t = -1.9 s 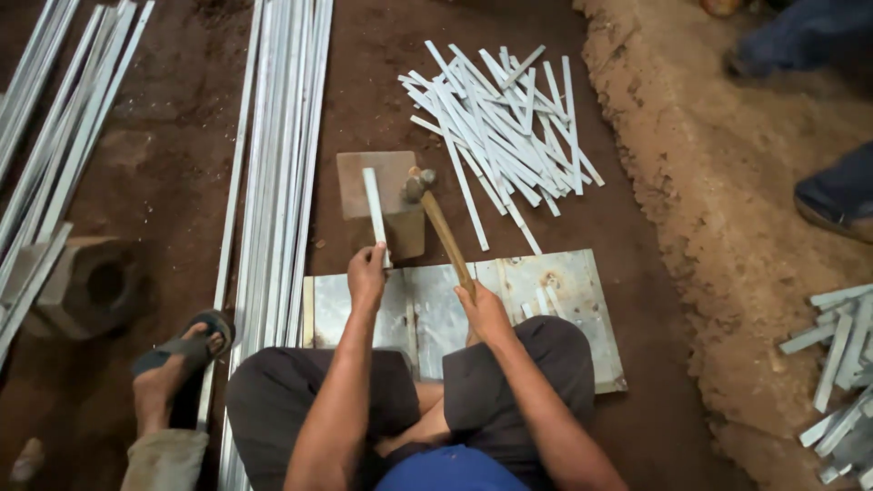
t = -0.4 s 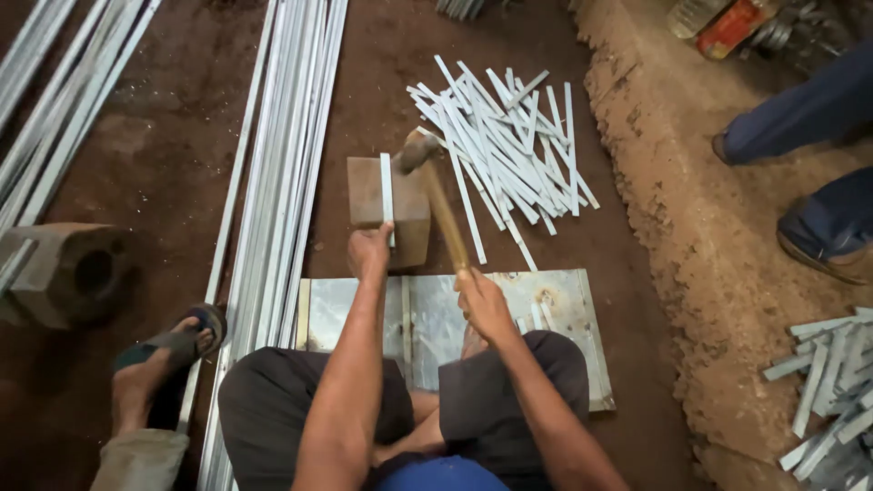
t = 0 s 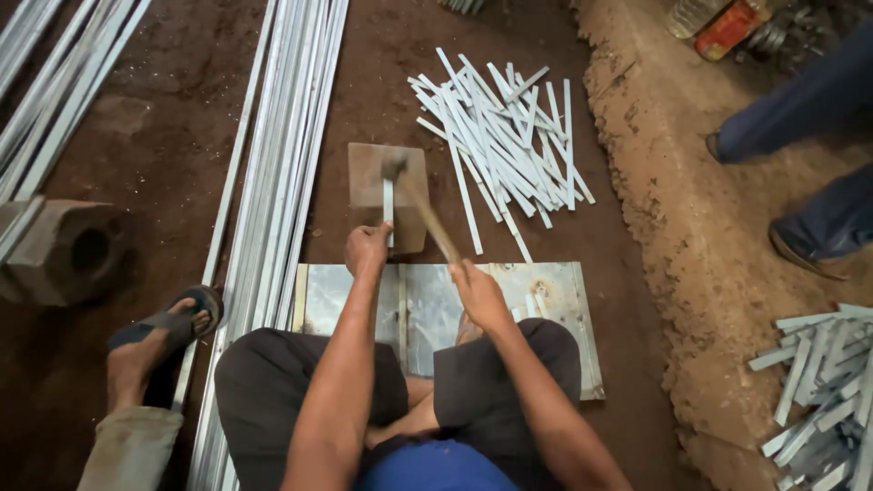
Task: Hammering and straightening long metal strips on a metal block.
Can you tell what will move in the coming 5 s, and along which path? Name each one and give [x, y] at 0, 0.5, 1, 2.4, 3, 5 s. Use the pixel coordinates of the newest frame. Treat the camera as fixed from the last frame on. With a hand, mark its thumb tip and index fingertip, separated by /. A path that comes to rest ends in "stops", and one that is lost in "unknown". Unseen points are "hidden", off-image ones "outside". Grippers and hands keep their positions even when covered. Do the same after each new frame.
ball-peen hammer with wooden handle: [423, 207] [424, 198] [426, 187] [456, 121] [465, 108] [419, 371]
short flat metal strip: [389, 202] [389, 208] [385, 213] [377, 217] [379, 216] [669, 403]
left hand: [390, 222]/[381, 233] [392, 231]/[384, 244] [388, 237]/[383, 254] [378, 246]/[371, 252] [375, 240]/[377, 252] unknown
right hand: [456, 263]/[457, 270] [458, 252]/[459, 264] [459, 248]/[459, 266] [478, 236]/[475, 251] [484, 233]/[478, 246] [665, 412]/[654, 418]

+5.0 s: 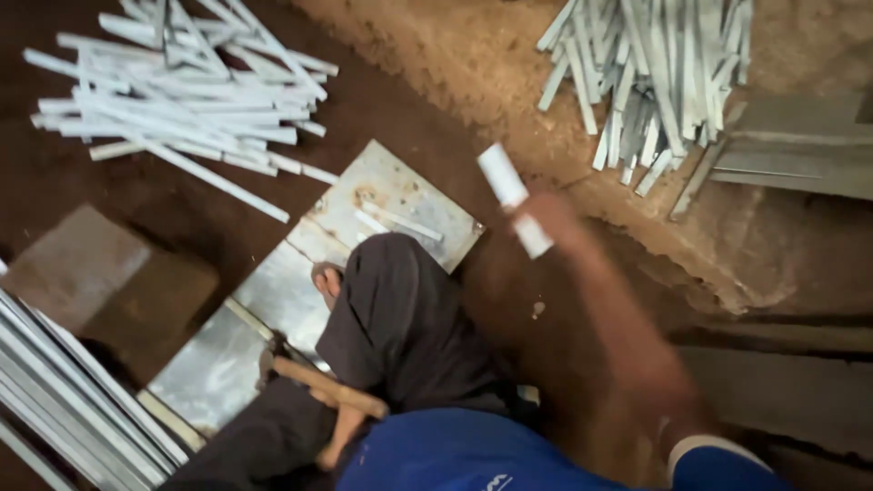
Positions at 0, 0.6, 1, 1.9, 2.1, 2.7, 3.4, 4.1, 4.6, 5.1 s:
ball-peen hammer with wooden handle: [316, 382] [316, 382] [316, 382] [316, 382] [316, 382] [315, 371] [43, 79] [11, 225] [42, 275] [90, 277]
short flat metal strip: hidden [427, 261] [401, 272] [167, 310] [148, 327] [127, 324] [129, 313] [139, 313] [139, 319] [142, 320]
right hand: [516, 211]/[516, 222] [446, 229]/[448, 221] [423, 282]/[420, 279] [227, 323]/[223, 315] [220, 345]/[224, 338] [316, 379]/[329, 372] [115, 280]/[106, 269] [163, 291]/[176, 283] [175, 301]/[199, 286] [201, 303]/[213, 287]

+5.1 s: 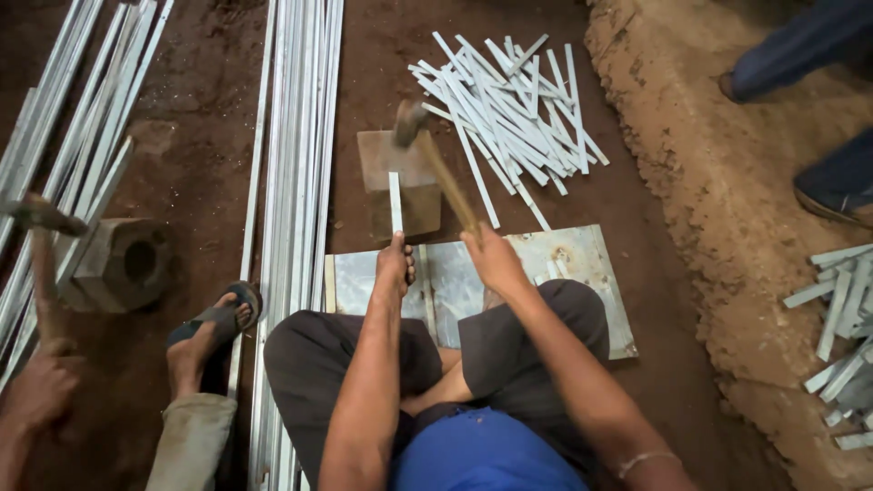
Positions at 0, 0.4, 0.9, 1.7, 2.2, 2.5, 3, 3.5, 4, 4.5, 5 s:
ball-peen hammer with wooden handle: [439, 170] [461, 152] [464, 131] [465, 126] [475, 117] [431, 166] [443, 170] [447, 183] [462, 192] [459, 191] [447, 198]
short flat metal strip: [397, 214] [395, 217] [397, 203] [399, 209] [396, 219] [394, 219] [387, 215] [385, 216] [387, 145] [396, 195] [396, 182]
left hand: [399, 231]/[408, 250] [398, 245]/[394, 254] [397, 225]/[399, 235] [402, 223]/[396, 239] [398, 232]/[393, 250] [396, 234]/[387, 247] [386, 236]/[393, 249] [381, 247]/[376, 246] [395, 161]/[389, 156] [393, 220]/[403, 230] [393, 187]/[404, 195]
right hand: [464, 233]/[472, 230] [473, 234]/[472, 236] [486, 219]/[486, 228] [480, 209]/[485, 205] [482, 206]/[485, 218] [463, 229]/[467, 232] [470, 235]/[472, 237] [470, 243]/[479, 252] [475, 258]/[482, 259] [473, 259]/[479, 258] [469, 265]/[480, 260]

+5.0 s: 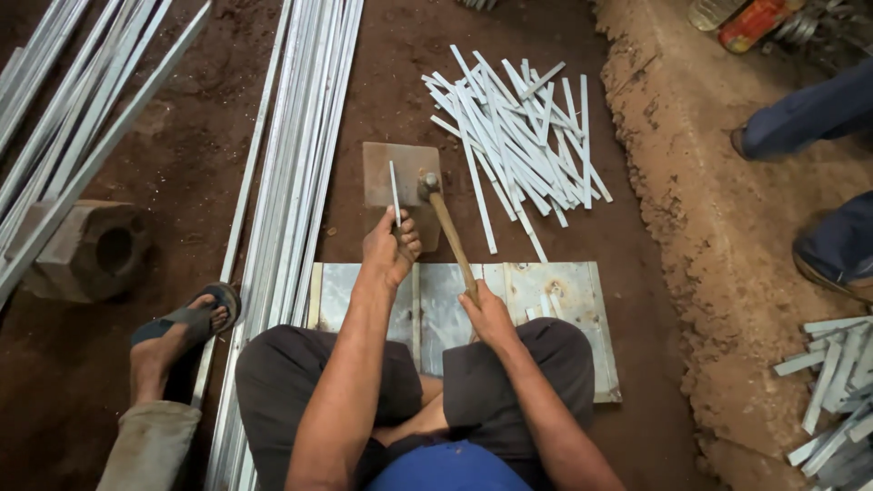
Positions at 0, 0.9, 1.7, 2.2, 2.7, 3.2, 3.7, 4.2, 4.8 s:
ball-peen hammer with wooden handle: [449, 232] [450, 172] [445, 209] [452, 206] [451, 202] [435, 213] [425, 358] [432, 386] [432, 386]
short flat metal strip: [396, 202] [395, 212] [396, 231] [387, 232] [384, 227] [386, 230] [392, 292] [481, 371] hidden
left hand: [391, 206]/[402, 216] [398, 230]/[392, 254] [395, 249]/[388, 267] [384, 253]/[389, 270] [376, 260]/[369, 262] [377, 251]/[390, 270] [389, 340]/[393, 319] [444, 425]/[454, 411] [373, 406]/[368, 406]
right hand: [460, 296]/[473, 292] [478, 255]/[464, 267] [471, 261]/[470, 284] [475, 267]/[473, 290] [482, 256]/[482, 275] [462, 261]/[469, 274] [435, 378]/[439, 387] [491, 368]/[475, 370] [780, 413]/[787, 411]

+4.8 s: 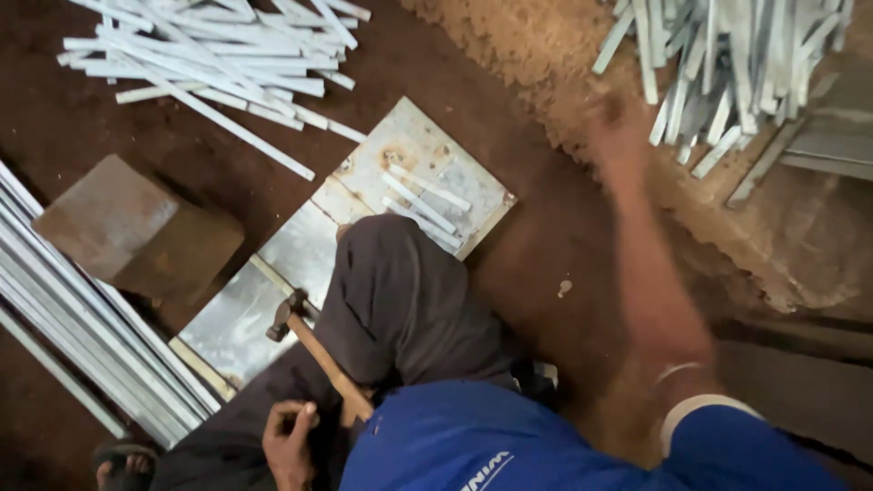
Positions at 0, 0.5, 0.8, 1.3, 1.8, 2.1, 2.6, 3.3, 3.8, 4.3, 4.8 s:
ball-peen hammer with wooden handle: [319, 355] [319, 355] [319, 355] [319, 355] [319, 355] [325, 353] [287, 341] [78, 276] [90, 282] [72, 252] [40, 255]
short flat metal strip: [421, 222] [404, 222] [389, 212] [375, 163] [172, 279] [168, 276] [139, 246] [138, 234] [153, 243] [168, 263] [165, 270]
left hand: [310, 405]/[307, 409] [278, 414]/[290, 405] [291, 405]/[311, 411] [291, 365]/[293, 355] [209, 298]/[220, 290] [206, 300]/[216, 294] [180, 262]/[200, 264] [172, 249]/[192, 264] [177, 250]/[203, 268] [191, 269]/[217, 286] [188, 276]/[219, 294]
right hand: [597, 110]/[601, 102] [425, 240]/[420, 224] [420, 232]/[424, 220] [396, 165]/[395, 152] [226, 292]/[218, 269] [339, 348]/[345, 320] [322, 319]/[324, 313] [249, 259]/[264, 261] [243, 247]/[266, 255] [244, 244]/[269, 244] [232, 242]/[257, 253]

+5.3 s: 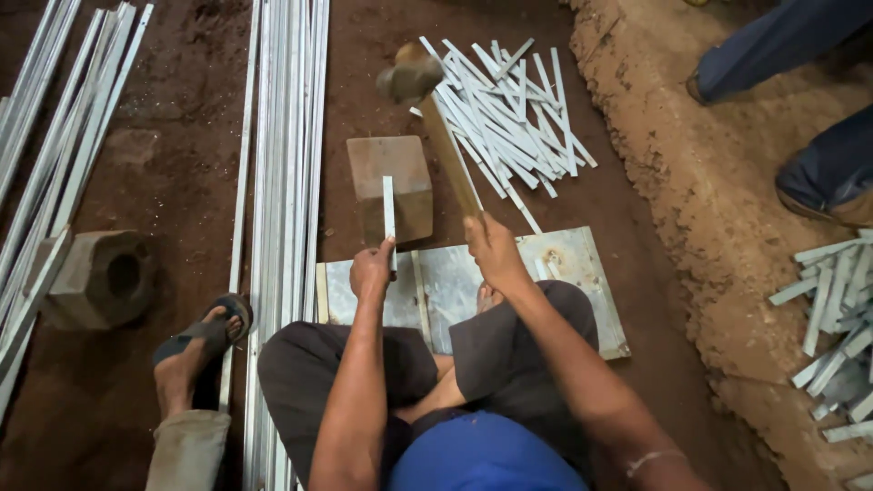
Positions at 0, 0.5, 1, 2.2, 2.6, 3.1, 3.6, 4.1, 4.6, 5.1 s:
ball-peen hammer with wooden handle: [442, 143] [433, 157] [457, 124] [451, 134] [436, 201] [455, 324] [444, 335] [440, 317] [443, 321] [471, 172]
short flat metal strip: [389, 221] [388, 224] [380, 221] [390, 224] [380, 226] [387, 189] [375, 178] [386, 196] [386, 196] [392, 210]
left hand: [392, 236]/[390, 262] [389, 239]/[389, 262] [381, 247]/[376, 254] [392, 240]/[395, 258] [382, 244]/[383, 263] [363, 194]/[355, 187] [388, 203]/[383, 208] [385, 216]/[395, 223] [383, 213]/[394, 217] [388, 229]/[414, 235]
right hand: [470, 220]/[469, 238] [465, 218]/[470, 233] [484, 218]/[484, 239] [480, 217]/[479, 245] [460, 257]/[460, 280] [451, 354]/[453, 363] [454, 362]/[460, 376] [457, 341]/[460, 346] [459, 349]/[461, 353] [488, 268]/[482, 255]

